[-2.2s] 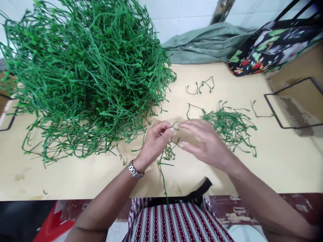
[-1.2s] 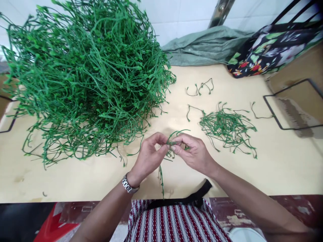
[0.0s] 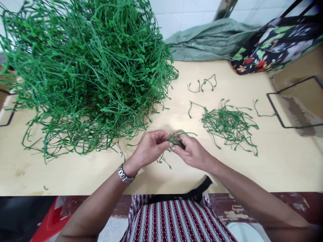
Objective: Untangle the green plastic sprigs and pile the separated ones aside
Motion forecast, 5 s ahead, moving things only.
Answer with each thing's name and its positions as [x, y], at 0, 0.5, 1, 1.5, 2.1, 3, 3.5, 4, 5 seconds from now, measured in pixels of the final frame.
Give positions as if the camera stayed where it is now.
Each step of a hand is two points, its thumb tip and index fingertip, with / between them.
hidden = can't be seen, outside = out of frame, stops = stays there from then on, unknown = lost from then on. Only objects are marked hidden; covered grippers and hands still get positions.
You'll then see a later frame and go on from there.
green plastic sprig: [172, 143] [180, 177] [159, 155] [164, 146] [169, 145] [179, 163] [171, 144] [169, 150] [63, 202]
left hand: [172, 144]/[170, 146] [172, 176]/[170, 188] [166, 149]/[158, 157] [171, 134]/[164, 141] [173, 134]/[168, 142] [181, 144]/[174, 149] [170, 122]/[162, 128] [158, 118]/[160, 123] [61, 206]/[67, 199]
right hand: [171, 147]/[170, 142] [185, 173]/[193, 183] [207, 132]/[204, 133] [167, 151]/[164, 130] [177, 145]/[174, 142] [185, 165]/[196, 173] [203, 128]/[206, 113] [179, 157]/[170, 151] [163, 159]/[156, 159]

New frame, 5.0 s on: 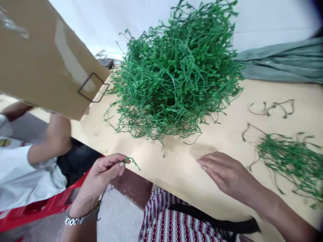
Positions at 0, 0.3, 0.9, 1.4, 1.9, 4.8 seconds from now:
green plastic sprig: [126, 163] [82, 154] [105, 125] [100, 129] [91, 141] [78, 192]
left hand: [125, 165]/[127, 162] [84, 138]/[86, 138] [109, 127]/[107, 121] [97, 134]/[96, 122] [88, 150]/[86, 142] [78, 190]/[73, 187]
right hand: [207, 168]/[198, 165] [184, 168]/[177, 168] [187, 165]/[174, 164] [161, 160]/[146, 161] [118, 126]/[117, 126] [119, 151]/[111, 149]

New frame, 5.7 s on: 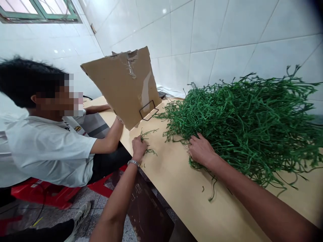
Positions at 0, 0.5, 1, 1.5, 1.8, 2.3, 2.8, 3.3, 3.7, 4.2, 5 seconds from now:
green plastic sprig: [138, 155] [146, 142] [147, 138] stops
large tangled heap of green sprigs: [242, 124] [242, 124] [239, 125] [238, 120] [233, 124] [232, 125] [242, 123] [252, 120] [255, 119] stops
right hand: [189, 151]/[191, 150] [182, 161]/[181, 161] [213, 196]/[211, 195] [225, 167]/[220, 164] [305, 191]/[298, 181] [276, 190]/[265, 177] [269, 180]/[263, 162] outside [319, 236]/[316, 213] outside/[302, 225] [296, 233]/[285, 230]

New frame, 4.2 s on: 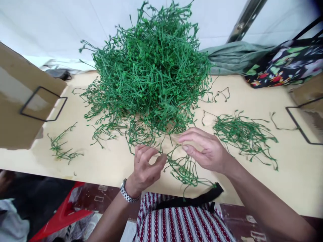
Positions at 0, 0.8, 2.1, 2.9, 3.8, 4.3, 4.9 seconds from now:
green plastic sprig: [182, 167] [176, 170] [176, 162] [183, 156] [178, 164] [168, 158] [182, 167]
small bunch of green strands: hidden hidden hidden hidden hidden [195, 171] [201, 152]
left hand: [161, 157]/[167, 160] [162, 158]/[165, 154] [181, 147]/[182, 150] [179, 155]/[180, 150] [183, 152]/[176, 160] [171, 139]/[168, 149] [191, 158]/[187, 161]
right hand: [182, 149]/[175, 145] [175, 151]/[173, 153] [186, 162]/[180, 132] [179, 166]/[179, 157] [179, 164]/[182, 164] [190, 173]/[197, 184] [196, 155]/[198, 160]

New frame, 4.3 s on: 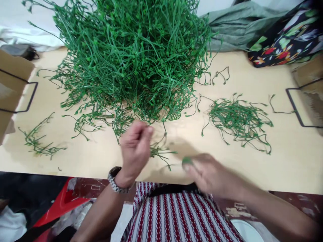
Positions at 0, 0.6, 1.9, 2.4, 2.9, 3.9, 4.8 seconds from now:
green plastic sprig: [157, 149] [173, 157] [170, 143] [171, 145] [170, 147] [173, 145] [173, 150]
small bunch of green strands: [187, 162] [195, 141] hidden hidden hidden hidden hidden
left hand: [160, 128]/[157, 139] [184, 147]/[179, 151] [154, 114]/[169, 122] [172, 138]/[168, 141] [171, 145]/[166, 147] [171, 141]/[173, 142] [174, 148]/[170, 147]
right hand: [182, 165]/[189, 175] [189, 144]/[191, 149] [166, 152]/[165, 126] [175, 148]/[180, 150] [174, 156]/[175, 151] [181, 146]/[186, 152] [178, 153]/[175, 141]

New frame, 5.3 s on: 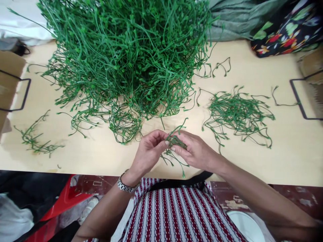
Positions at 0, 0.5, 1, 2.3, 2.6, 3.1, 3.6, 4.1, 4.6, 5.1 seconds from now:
green plastic sprig: [172, 145] [169, 161] [172, 170] [158, 171] [172, 144] [173, 154] [174, 158] [171, 151] [175, 146] [177, 142]
left hand: [172, 142]/[170, 141] [175, 151]/[167, 151] [182, 162]/[175, 163] [169, 159]/[165, 168] [177, 138]/[175, 142] [175, 147]/[174, 150] [178, 155]/[171, 161] [175, 147]/[171, 146] [173, 145]/[172, 146] [174, 145]/[176, 146]
right hand: [173, 146]/[172, 144] [177, 153]/[175, 156] [183, 156]/[184, 160] unknown

